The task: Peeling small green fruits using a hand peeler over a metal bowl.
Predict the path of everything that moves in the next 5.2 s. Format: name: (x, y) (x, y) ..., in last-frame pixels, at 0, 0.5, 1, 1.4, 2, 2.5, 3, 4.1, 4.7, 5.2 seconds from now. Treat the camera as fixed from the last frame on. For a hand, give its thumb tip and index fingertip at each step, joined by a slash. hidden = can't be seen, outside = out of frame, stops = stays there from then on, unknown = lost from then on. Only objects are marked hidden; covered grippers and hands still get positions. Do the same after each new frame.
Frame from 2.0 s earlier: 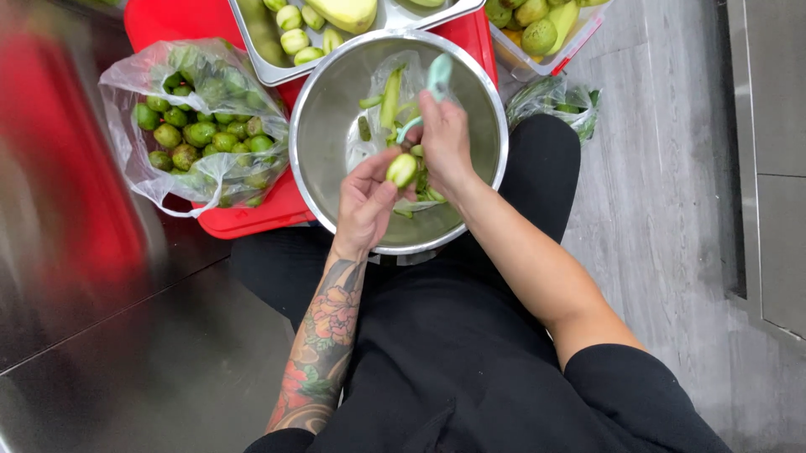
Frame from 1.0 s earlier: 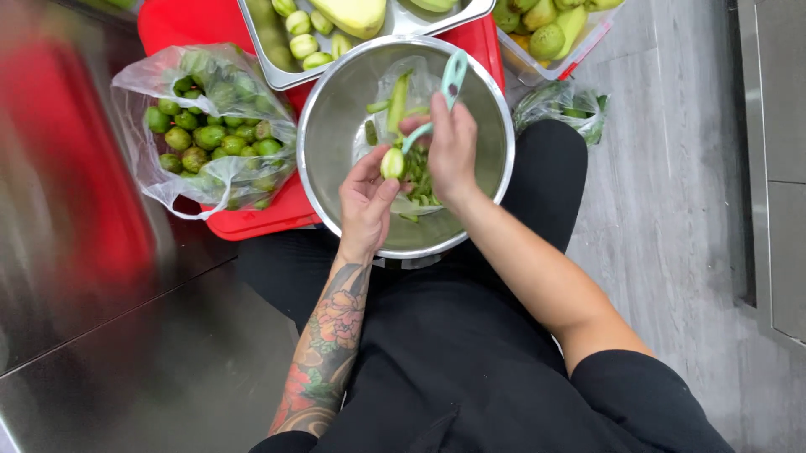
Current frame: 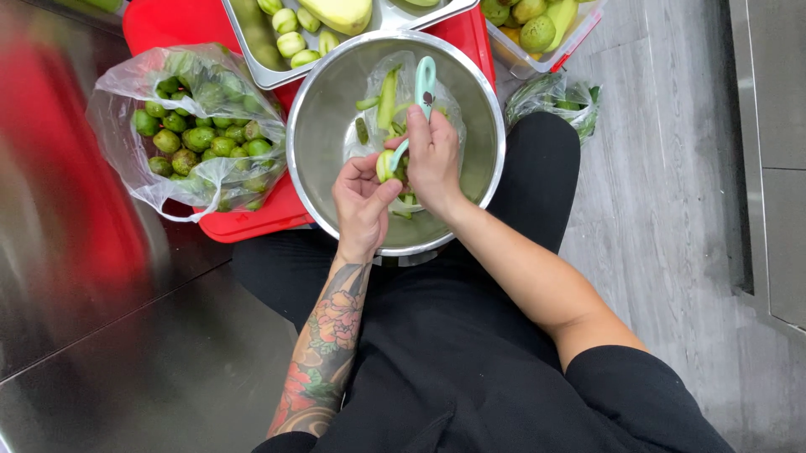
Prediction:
mint green hand peeler: (418, 112) (423, 103) (407, 102) (404, 101) (436, 105) (411, 103) (415, 112) (424, 104) (444, 156) (432, 175)
small green fruit: (389, 165) (385, 169) (384, 168) (386, 170) (374, 168) (398, 179) (399, 179) (395, 175) hidden hidden
left hand: (393, 182)/(379, 156) (389, 176)/(385, 153) (385, 172)/(383, 153) (386, 174)/(385, 152) (367, 172)/(366, 139) (408, 188)/(400, 162) (416, 190)/(396, 173) (381, 176)/(402, 178) (151, 112)/(127, 100) (192, 152)/(160, 148)
right hand: (415, 108)/(406, 128) (416, 101)/(411, 121) (402, 99)/(398, 126) (401, 100)/(397, 127) (437, 102)/(416, 118) (411, 95)/(406, 121) (409, 108)/(406, 135) (420, 101)/(411, 124) (426, 167)/(440, 165) (413, 174)/(421, 165)

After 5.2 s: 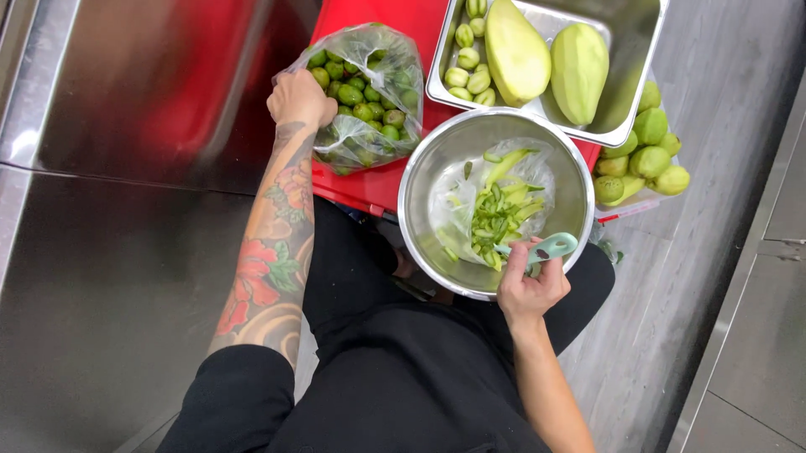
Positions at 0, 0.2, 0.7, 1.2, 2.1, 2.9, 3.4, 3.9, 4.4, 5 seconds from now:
mint green hand peeler: (536, 252) (543, 255) (555, 238) (573, 235) (542, 190) (544, 201) (542, 202) (522, 196) (546, 206) (567, 196)
small green fruit: hidden hidden (360, 103) (467, 223) (490, 227) (487, 229) (490, 229) (496, 234) (491, 221) (494, 219)
left hand: (331, 104)/(308, 83) (328, 104)/(312, 86) (349, 102)/(355, 82) (484, 221)/(485, 220) (493, 240)/(493, 218) (494, 244)/(487, 210) (497, 245)/(495, 210) (490, 244)/(495, 217) (493, 238)/(485, 206) (490, 234)/(494, 196)
right hand: (522, 242)/(531, 239) (530, 244)/(539, 241) (546, 236)/(539, 234) (565, 231)/(553, 231) (541, 185)/(525, 194) (540, 201)/(523, 203) (538, 198)/(522, 209) (530, 195)/(514, 205) (545, 204)/(525, 204) (565, 189)/(543, 197)

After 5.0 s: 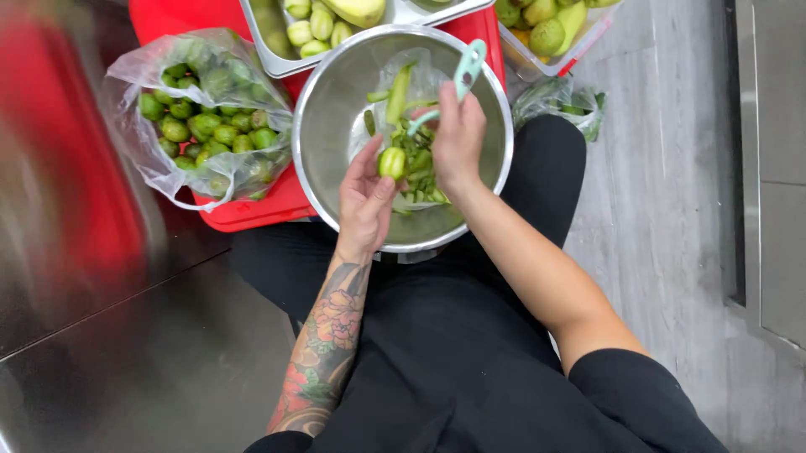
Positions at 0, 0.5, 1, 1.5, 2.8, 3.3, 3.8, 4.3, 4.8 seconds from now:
mint green hand peeler: (453, 91) (421, 107) (426, 116) (436, 94) (422, 102) (423, 108) (440, 94) (428, 102) (428, 113)
left hand: (392, 181)/(381, 139) (407, 185)/(393, 150) (398, 181)/(380, 150) (389, 183)/(387, 149) (400, 181)/(387, 149) (396, 174)/(377, 145) (398, 184)/(390, 145) (405, 180)/(385, 148) (400, 178)/(379, 147)
right hand: (444, 85)/(433, 106) (424, 101)/(414, 124) (417, 116)/(406, 128) (427, 88)/(417, 106) (416, 103)/(406, 125) (419, 105)/(407, 118) (428, 86)/(417, 104) (420, 102)/(409, 119) (423, 109)/(409, 124)

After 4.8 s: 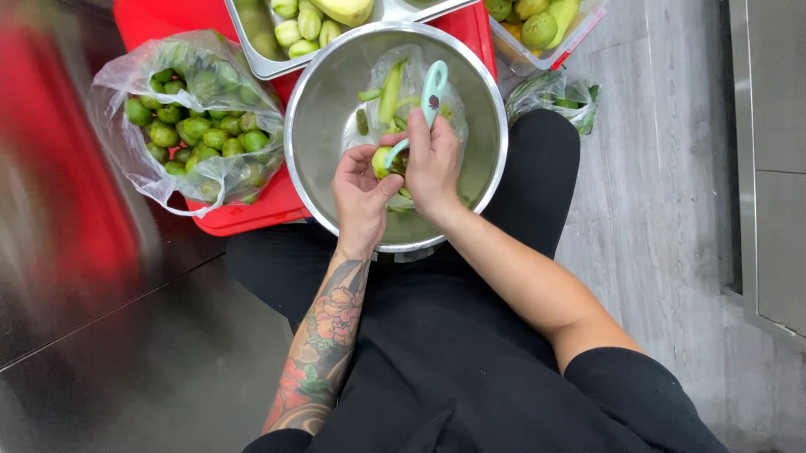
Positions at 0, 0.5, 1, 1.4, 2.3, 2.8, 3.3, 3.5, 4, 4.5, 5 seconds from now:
mint green hand peeler: (426, 113) (432, 103) (435, 140) (441, 88) (440, 97) (417, 110) (438, 102) (431, 112) (435, 116) (421, 126) (426, 115)
small green fruit: (385, 161) (394, 164) (388, 191) (383, 163) (389, 170) (388, 168) (384, 170) (389, 178) (383, 175) (395, 187) (398, 186)
left hand: (398, 178)/(377, 148) (391, 177)/(386, 147) (400, 200)/(395, 169) (386, 176)/(382, 149) (383, 179)/(387, 148) (396, 179)/(389, 154) (399, 182)/(387, 147) (410, 180)/(405, 154) (394, 176)/(393, 148) (414, 199)/(395, 174) (404, 195)/(400, 167)
right hand: (421, 109)/(407, 124) (430, 99)/(417, 117) (429, 135)/(423, 152) (434, 81)/(421, 101) (435, 88)/(425, 110) (410, 112)/(402, 122) (438, 99)/(423, 111) (436, 105)/(414, 118) (430, 111)/(409, 127) (410, 129)/(408, 143) (425, 114)/(417, 136)

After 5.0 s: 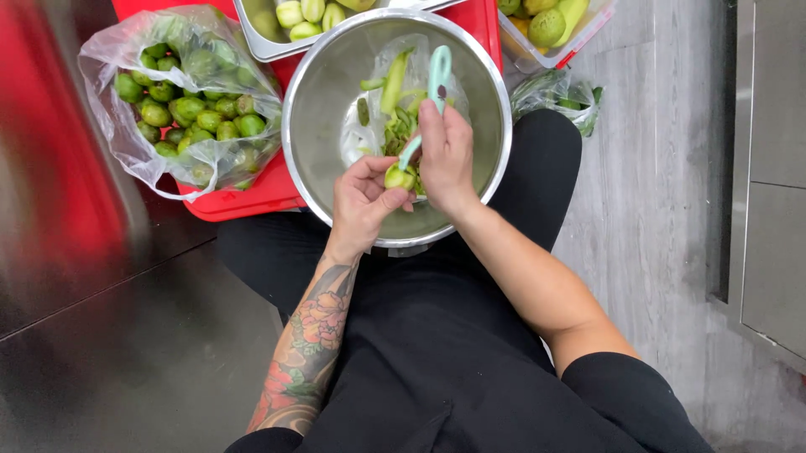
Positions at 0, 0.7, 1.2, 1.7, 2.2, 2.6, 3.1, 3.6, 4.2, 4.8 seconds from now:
mint green hand peeler: (431, 106) (469, 147) (464, 137) (404, 104) (418, 96) (433, 96) (411, 96) (419, 96) (422, 103) (430, 97)
small green fruit: hidden hidden (159, 89) (370, 163) (393, 165) (382, 157) (392, 169) (385, 160) stops
left hand: (405, 187)/(401, 159) (178, 76)/(156, 67) (172, 86)/(145, 77) (388, 179)/(365, 139) (400, 186)/(389, 143) (391, 177)/(377, 136) (388, 185)/(388, 147) (392, 182)/(378, 143) (393, 180)/(381, 141) (390, 184)/(382, 149)
right hand: (430, 104)/(420, 127) (448, 143)/(454, 141) (443, 141)/(449, 143) (401, 106)/(385, 119) (420, 91)/(409, 115) (432, 94)/(413, 109) (415, 88)/(406, 109) (414, 100)/(406, 125) (413, 105)/(404, 127) (421, 103)/(412, 123)

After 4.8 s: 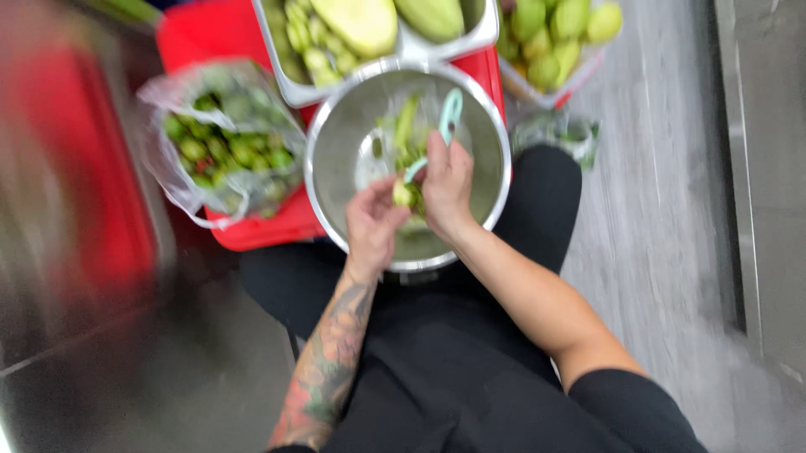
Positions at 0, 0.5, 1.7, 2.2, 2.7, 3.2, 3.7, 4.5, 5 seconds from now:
mint green hand peeler: (442, 136) (434, 142) (440, 136) (437, 132) (439, 133) (431, 142) (449, 137) (425, 137) (421, 147)
small green fruit: (404, 193) (401, 184) (389, 183) (399, 193) (396, 201) (402, 203) (392, 196) (403, 202) (409, 213)
left hand: (405, 214)/(398, 182) (408, 201)/(392, 171) (397, 202)/(384, 176) (394, 207)/(399, 175) (399, 209)/(395, 186) (400, 211)/(396, 187) (390, 204)/(392, 180) (410, 215)/(405, 193) (412, 221)/(407, 199)
right hand: (433, 141)/(425, 159) (428, 147)/(417, 161) (439, 136)/(422, 149) (430, 130)/(419, 152) (435, 126)/(420, 143) (429, 133)/(418, 147) (443, 131)/(433, 149) (425, 129)/(412, 151) (420, 140)/(412, 161)

